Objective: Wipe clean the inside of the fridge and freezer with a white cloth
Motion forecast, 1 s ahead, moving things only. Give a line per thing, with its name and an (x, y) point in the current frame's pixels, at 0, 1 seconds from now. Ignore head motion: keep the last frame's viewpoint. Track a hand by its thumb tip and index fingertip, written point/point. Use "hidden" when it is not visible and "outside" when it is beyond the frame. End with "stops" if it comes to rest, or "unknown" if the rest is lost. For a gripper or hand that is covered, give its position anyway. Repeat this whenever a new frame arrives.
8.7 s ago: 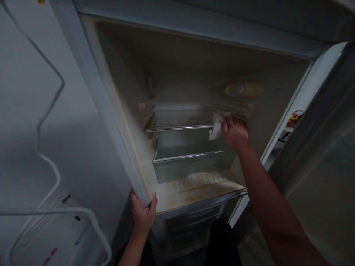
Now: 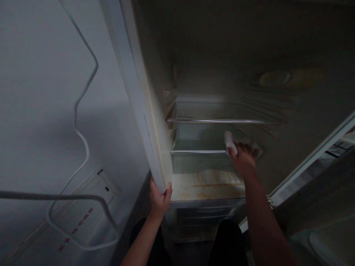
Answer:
white cloth: (231, 143) (179, 168)
right hand: (230, 149)/(233, 144) (173, 183)/(171, 178)

